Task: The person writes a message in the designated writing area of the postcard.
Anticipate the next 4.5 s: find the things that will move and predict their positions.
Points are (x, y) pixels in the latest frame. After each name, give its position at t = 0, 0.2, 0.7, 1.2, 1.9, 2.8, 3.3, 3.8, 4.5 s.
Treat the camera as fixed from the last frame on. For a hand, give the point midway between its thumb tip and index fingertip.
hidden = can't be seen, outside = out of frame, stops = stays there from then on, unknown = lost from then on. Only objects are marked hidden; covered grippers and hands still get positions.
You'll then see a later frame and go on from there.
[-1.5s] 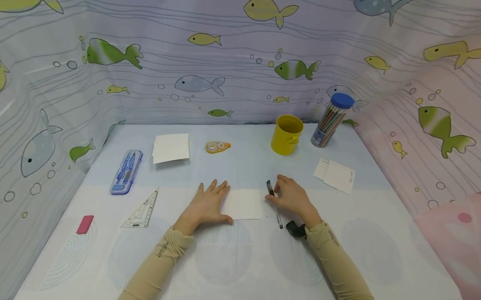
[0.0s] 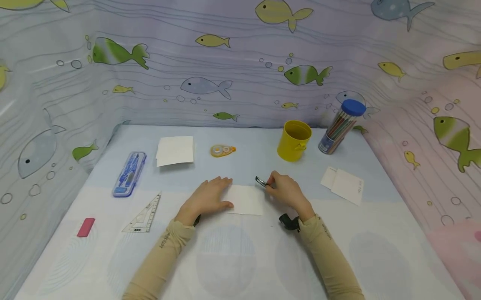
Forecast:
black gel pen with clear barrel: (271, 187) (270, 188) (259, 191) (255, 191) (253, 189) (253, 188) (253, 185) (285, 167) (287, 168)
pen cap with black clip: (260, 181) (260, 181) (246, 187) (239, 190) (232, 187) (233, 188) (232, 184) (186, 160) (200, 172)
left hand: (228, 194) (229, 189) (232, 184) (238, 189) (234, 188) (232, 189) (232, 186) (174, 160) (197, 170)
right hand: (263, 188) (263, 188) (252, 191) (246, 192) (243, 189) (243, 189) (244, 186) (281, 168) (278, 167)

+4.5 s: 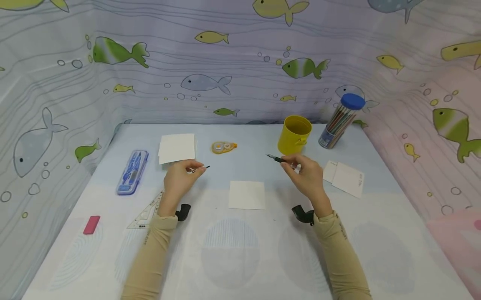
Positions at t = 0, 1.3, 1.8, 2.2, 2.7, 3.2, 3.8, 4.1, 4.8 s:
black gel pen with clear barrel: (288, 163) (284, 166) (286, 166) (285, 167) (284, 167) (284, 168) (277, 173) (275, 174) (262, 185)
pen cap with black clip: (202, 168) (203, 180) (204, 181) (204, 182) stops
left hand: (199, 167) (197, 181) (197, 182) (203, 177) (223, 186) (229, 193) stops
right hand: (278, 162) (273, 165) (275, 164) (274, 165) (273, 166) (273, 166) (267, 167) (263, 166) (251, 178)

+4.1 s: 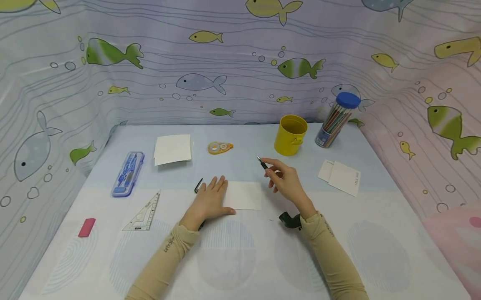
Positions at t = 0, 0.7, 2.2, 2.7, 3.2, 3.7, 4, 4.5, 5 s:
black gel pen with clear barrel: (271, 174) (258, 185) (253, 188) (266, 178) (265, 171) (257, 167) (254, 168) (254, 170) (251, 170)
right hand: (259, 166) (247, 178) (241, 183) (249, 174) (248, 164) (240, 163) (236, 165) (232, 170) (232, 173)

